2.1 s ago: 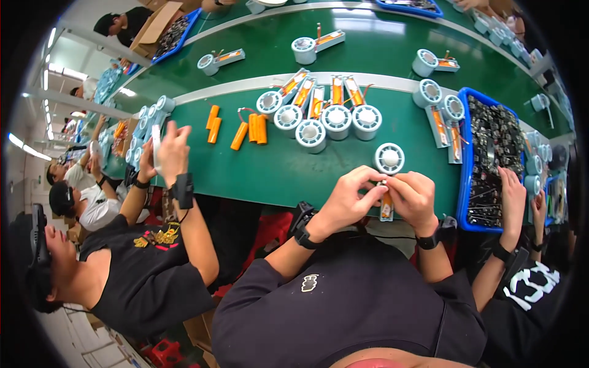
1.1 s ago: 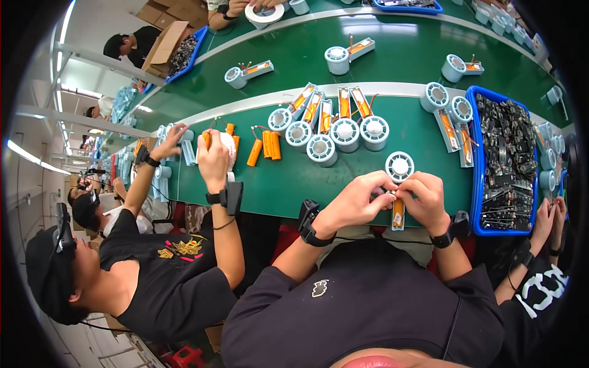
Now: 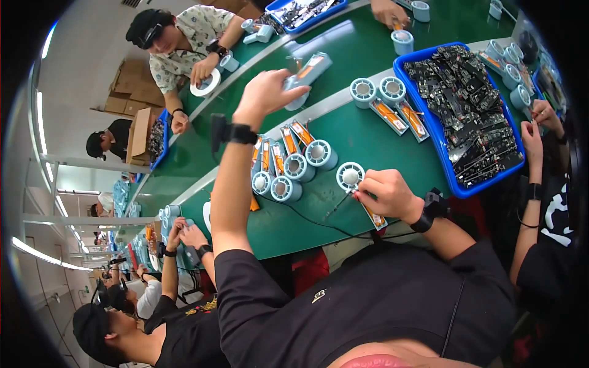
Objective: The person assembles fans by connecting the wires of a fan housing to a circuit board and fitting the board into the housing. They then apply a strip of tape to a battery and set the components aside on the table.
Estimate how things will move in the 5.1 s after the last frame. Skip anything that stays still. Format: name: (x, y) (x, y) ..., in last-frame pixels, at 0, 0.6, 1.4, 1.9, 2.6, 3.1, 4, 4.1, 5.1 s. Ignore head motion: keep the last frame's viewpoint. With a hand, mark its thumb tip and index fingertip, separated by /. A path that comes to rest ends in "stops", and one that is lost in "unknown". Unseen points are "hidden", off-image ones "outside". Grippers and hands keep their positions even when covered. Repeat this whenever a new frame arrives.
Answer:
light blue fan housing with orange battery: (357, 189) (355, 187) (358, 189) (363, 189) (363, 191) (375, 187) (371, 191) (370, 191) (365, 186)
narrow black circuit board: (339, 205) (340, 202) (346, 208) (351, 213) (378, 194) (399, 179) (393, 189) (393, 188) (385, 181)
light blue fan housing with orange battery: (305, 78) (326, 84) (363, 117) (364, 124) stops
light blue fan housing with orange battery: hidden (313, 63) (332, 104) (340, 136) stops
left hand: (304, 93)/(288, 80) (323, 107)/(313, 81) (380, 125)/(354, 122) (353, 198)/(343, 171) (365, 201)/(377, 190) (388, 191)/(380, 187) (369, 202)/(374, 194) (366, 202)/(371, 194) (368, 201)/(373, 188)
right hand: (358, 194)/(366, 193) (354, 197)/(364, 195) (354, 197)/(366, 194) (363, 192)/(369, 190) (392, 218)/(396, 212) (395, 185)/(394, 178) (393, 192)/(385, 177) (394, 191)/(385, 176) (391, 181)/(385, 175)

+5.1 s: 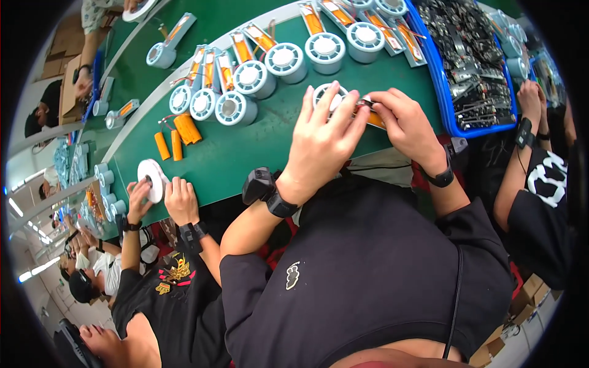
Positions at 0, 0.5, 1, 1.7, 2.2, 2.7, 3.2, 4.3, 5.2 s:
light blue fan housing with orange battery: (346, 106) (354, 107) (354, 104) (353, 99) (356, 102) outside outside stops
narrow black circuit board: (370, 103) (377, 104) (390, 110) (388, 114) (386, 116) outside hidden outside outside
light blue fan housing with orange battery: (168, 46) (168, 46) (168, 46) (168, 46) (168, 46) (168, 46) (168, 46) (343, 105) (339, 98)
left hand: (350, 124)/(359, 108) (361, 123)/(359, 108) (366, 123)/(358, 110) (362, 122)/(355, 114) (362, 125)/(356, 117) outside outside (342, 103)/(345, 84) (311, 128)/(299, 100)
right hand: (378, 104)/(370, 96) (384, 110)/(375, 98) (386, 114)/(381, 98) (388, 115)/(381, 99) (395, 113)/(383, 102) (422, 126)/(391, 112) (400, 120)/(384, 121) (472, 63)/(474, 50) (488, 49)/(490, 41)

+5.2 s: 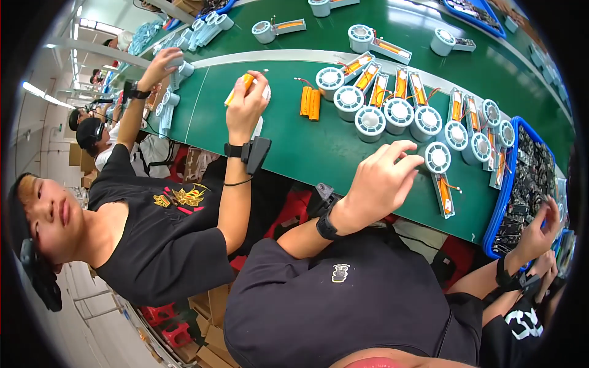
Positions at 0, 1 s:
left hand: (410, 180)/(420, 155) (421, 193)/(419, 186)
right hand: (540, 202)/(544, 197) (451, 195)/(453, 189)

